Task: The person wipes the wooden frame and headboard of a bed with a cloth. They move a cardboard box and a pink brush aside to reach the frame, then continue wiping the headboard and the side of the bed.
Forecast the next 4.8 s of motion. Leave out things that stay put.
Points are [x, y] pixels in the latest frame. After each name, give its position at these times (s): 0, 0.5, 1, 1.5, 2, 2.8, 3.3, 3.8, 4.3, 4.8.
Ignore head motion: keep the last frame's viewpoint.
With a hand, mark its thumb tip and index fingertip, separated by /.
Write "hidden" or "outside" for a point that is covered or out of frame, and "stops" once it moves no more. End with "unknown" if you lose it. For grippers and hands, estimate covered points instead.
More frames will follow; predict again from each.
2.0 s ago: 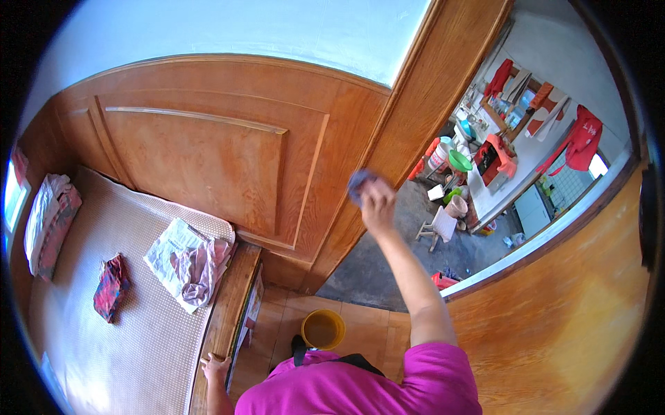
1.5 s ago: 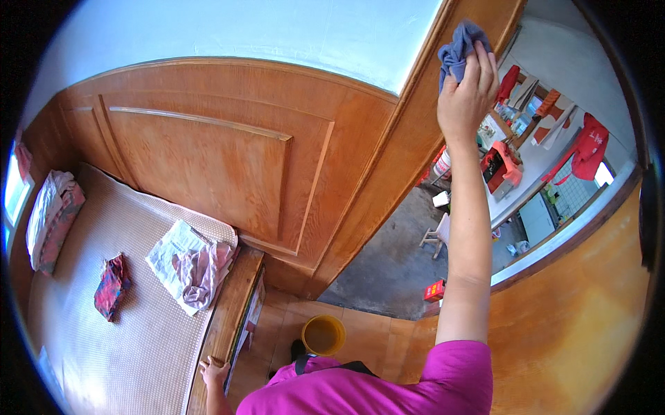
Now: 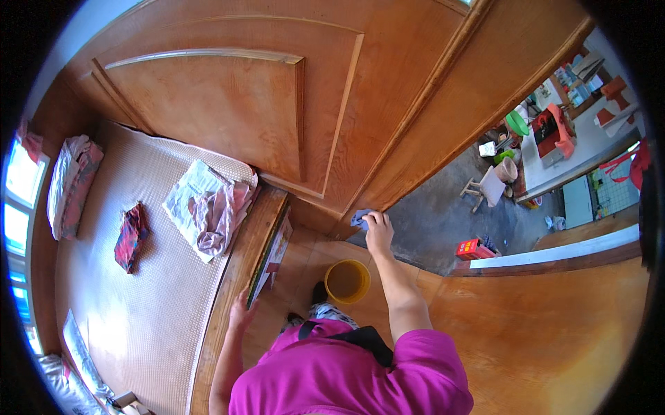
blue-purple cleaning cloth: [362, 219] [333, 198] [399, 91] [422, 103] [307, 8] [179, 3] [103, 55] [83, 54] [92, 43] [109, 31]
left hand: [258, 302]/[246, 288] [337, 211]/[325, 188] [394, 123]/[412, 99] [401, 127]/[431, 120] [299, 30]/[295, 1] [182, 23]/[170, 1] [97, 58]/[91, 63] [75, 60]/[71, 57] [89, 48]/[88, 45] [104, 36]/[104, 32]
right hand: [369, 225]/[365, 216] [340, 250]/[357, 211] [484, 141]/[496, 125] [482, 129]/[492, 124] [478, 130]/[485, 126] [405, 92]/[407, 89] [349, 50]/[375, 38] unknown

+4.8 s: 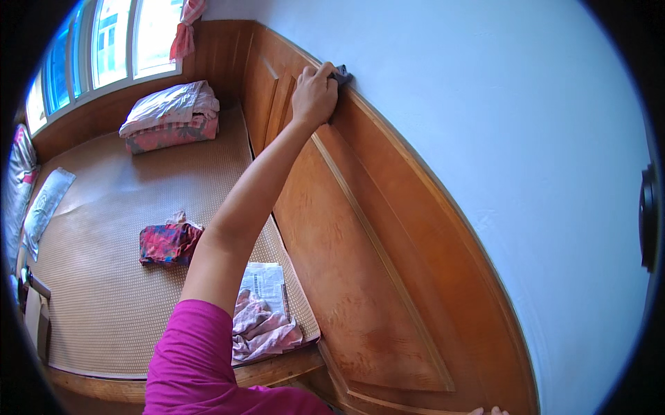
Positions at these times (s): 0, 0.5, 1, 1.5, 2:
blue-purple cleaning cloth: [339, 79] [376, 123] [440, 203] [530, 358] outside
left hand: [330, 79]/[334, 71] [368, 117]/[373, 108] [432, 195]/[439, 182] [520, 360]/[534, 350] outside
right hand: [484, 408]/[498, 408] [477, 408]/[494, 400] [476, 407]/[486, 400] outside outside

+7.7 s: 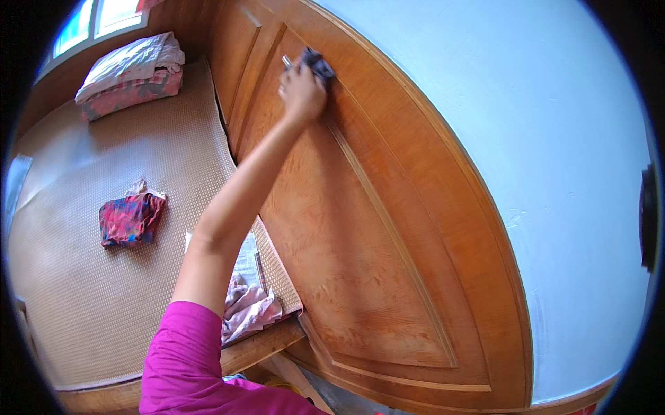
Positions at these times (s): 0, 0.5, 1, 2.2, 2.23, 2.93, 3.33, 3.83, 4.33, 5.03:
blue-purple cleaning cloth: [317, 66] [412, 243] [295, 70] [285, 62] [284, 58] [449, 339] [374, 154] [465, 367] [448, 307] [434, 359]
left hand: [317, 78]/[305, 62] [399, 263]/[418, 226] [290, 68]/[277, 61] [285, 57]/[276, 55] [281, 53]/[271, 49] [445, 348]/[465, 333] [375, 176]/[367, 154] [450, 369]/[470, 364] [445, 324]/[447, 311] [410, 364]/[437, 362]

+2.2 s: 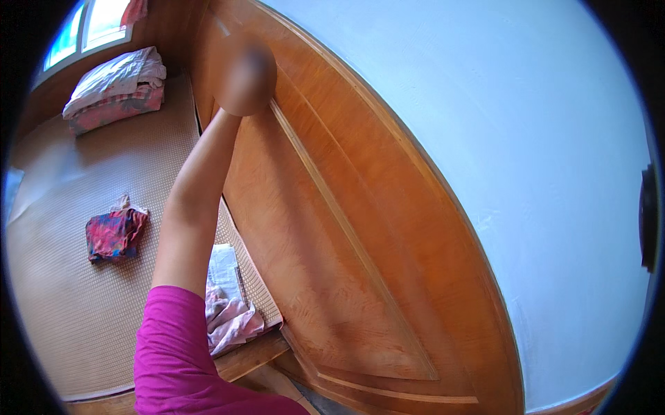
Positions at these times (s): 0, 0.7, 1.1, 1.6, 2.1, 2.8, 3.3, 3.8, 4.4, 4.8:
blue-purple cleaning cloth: [257, 66] [429, 350] [334, 158] [451, 377] [425, 317] [416, 370] [347, 367] [500, 384] [375, 390] [487, 382]
left hand: [253, 61]/[244, 57] [426, 359]/[446, 344] [336, 181]/[326, 158] [434, 380]/[455, 374] [425, 334]/[425, 322] [391, 376]/[419, 374] [342, 378]/[350, 373] [469, 387]/[487, 390] [360, 390]/[380, 387] [472, 391]/[480, 397]
right hand: outside outside outside stops

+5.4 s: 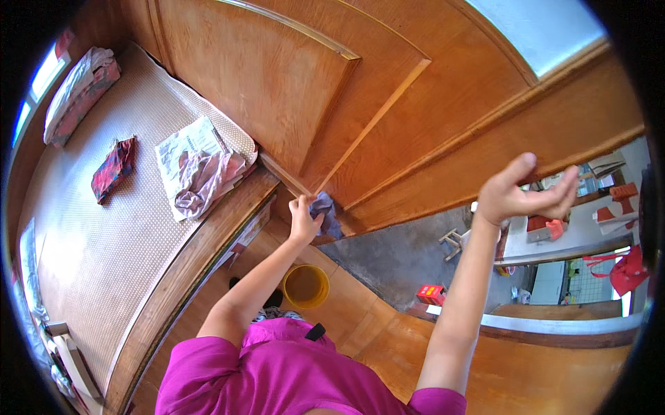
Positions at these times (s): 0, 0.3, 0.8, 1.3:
blue-purple cleaning cloth: [325, 214] [355, 212] [489, 74] [329, 210]
left hand: [322, 215]/[316, 200] [341, 211]/[342, 195] [219, 263]/[224, 260] [202, 293]/[200, 286]
right hand: [524, 151]/[567, 163] [344, 229]/[338, 208] [434, 82]/[454, 43] [327, 221]/[323, 211]

